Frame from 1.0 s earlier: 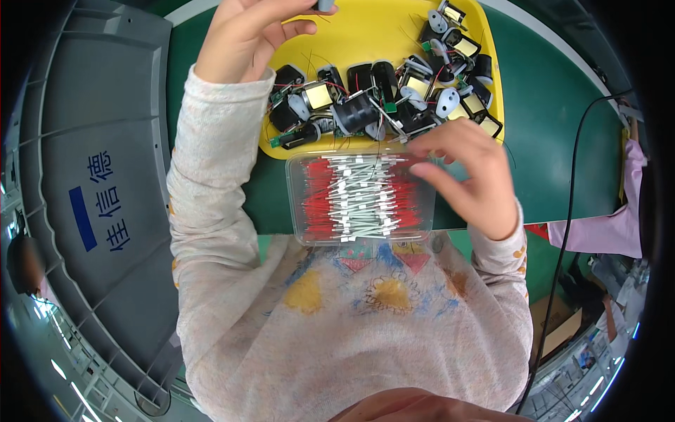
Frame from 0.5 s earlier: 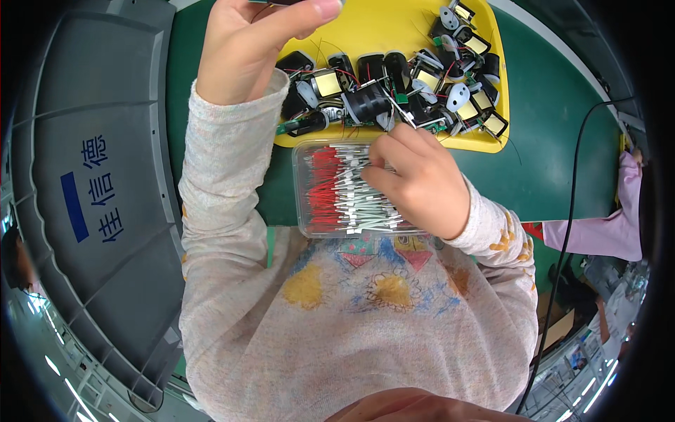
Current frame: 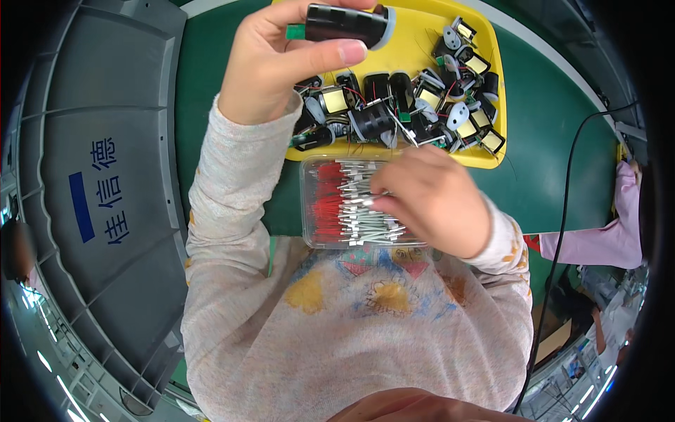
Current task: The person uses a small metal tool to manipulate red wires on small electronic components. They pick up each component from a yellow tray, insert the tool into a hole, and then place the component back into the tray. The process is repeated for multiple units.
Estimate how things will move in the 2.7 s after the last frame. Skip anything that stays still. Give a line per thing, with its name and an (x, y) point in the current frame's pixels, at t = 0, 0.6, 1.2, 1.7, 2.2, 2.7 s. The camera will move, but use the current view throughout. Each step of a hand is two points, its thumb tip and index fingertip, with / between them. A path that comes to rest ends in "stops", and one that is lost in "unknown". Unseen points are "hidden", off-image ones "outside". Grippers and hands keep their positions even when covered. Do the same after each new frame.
black cylindrical component with gray oval cap: (348, 25) outside (277, 3) (303, 14) (364, 68) (381, 67)
thin white and metal pin with red wire: (364, 202) (393, 65) (367, 95) (355, 109) (525, 46) (495, 63)
left hand: (350, 55)/(351, 21) (339, 11)/outside (312, 30)/outside (330, 42)/outside (370, 91)/(365, 35) (398, 99)/(367, 2)
right hand: (382, 206)/(386, 193) (463, 53)/(460, 30) (378, 93)/(372, 87) (373, 103)/(365, 97) (512, 51)/(505, 26) (522, 68)/(472, 45)

